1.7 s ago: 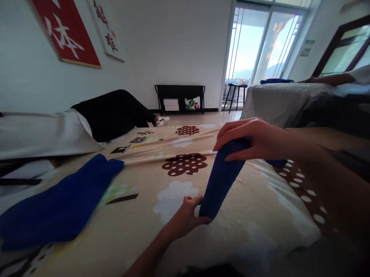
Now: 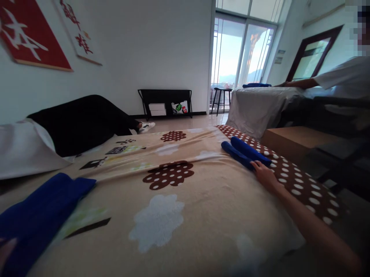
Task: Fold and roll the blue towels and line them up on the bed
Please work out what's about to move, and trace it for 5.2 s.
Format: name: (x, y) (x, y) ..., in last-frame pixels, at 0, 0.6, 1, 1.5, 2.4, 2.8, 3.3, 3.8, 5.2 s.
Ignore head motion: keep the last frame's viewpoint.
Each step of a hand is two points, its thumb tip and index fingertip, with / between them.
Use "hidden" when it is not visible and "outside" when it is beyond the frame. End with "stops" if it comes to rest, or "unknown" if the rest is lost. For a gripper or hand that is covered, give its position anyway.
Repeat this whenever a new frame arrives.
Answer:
blue towel: (156, 215) (182, 206) (204, 221) (209, 217) (211, 227) (208, 207) (189, 217) (172, 227) hidden
right hand: (253, 165)/(251, 160) (218, 185)/(210, 185) (201, 211)/(195, 192) (204, 186)/(198, 179) (186, 217)/(192, 216) (228, 177)/(226, 178) unknown

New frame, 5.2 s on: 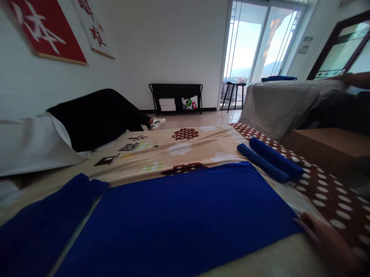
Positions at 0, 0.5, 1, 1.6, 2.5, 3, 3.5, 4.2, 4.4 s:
blue towel: hidden hidden (189, 228) (189, 228) (189, 228) (189, 223) (198, 219) (201, 222) (203, 207)

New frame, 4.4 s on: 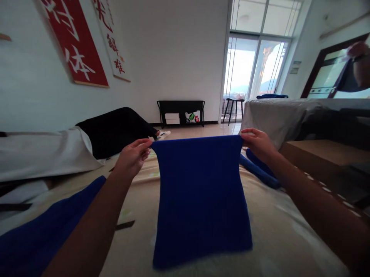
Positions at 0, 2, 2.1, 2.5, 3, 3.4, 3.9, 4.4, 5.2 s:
blue towel: (201, 199) (205, 221) (205, 221) (205, 221) (205, 221) (204, 214) (206, 215) (205, 219) (205, 219)

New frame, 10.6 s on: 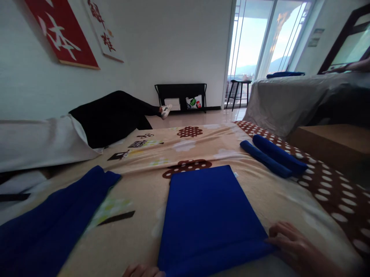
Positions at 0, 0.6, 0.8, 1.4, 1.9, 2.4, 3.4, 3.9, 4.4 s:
blue towel: (209, 219) (210, 222) (210, 220) (210, 221) (211, 222) (211, 218) (211, 218) (210, 215) (212, 230)
right hand: (275, 253)/(265, 250) (243, 257)/(229, 247) (251, 255)/(238, 236) (249, 241)/(241, 217) (249, 222)/(240, 202) (248, 204)/(240, 189) (259, 222)/(246, 208) (262, 236)/(252, 227) (265, 238)/(259, 231)

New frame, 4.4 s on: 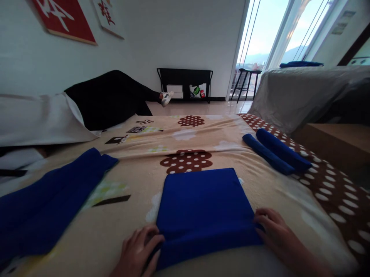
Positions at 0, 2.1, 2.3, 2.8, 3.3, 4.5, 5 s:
right hand: (258, 229)/(253, 223) (257, 233)/(239, 222) (258, 234)/(245, 221) (223, 225)/(213, 207) (222, 227)/(212, 204) (243, 192)/(238, 178) (257, 226)/(241, 214)

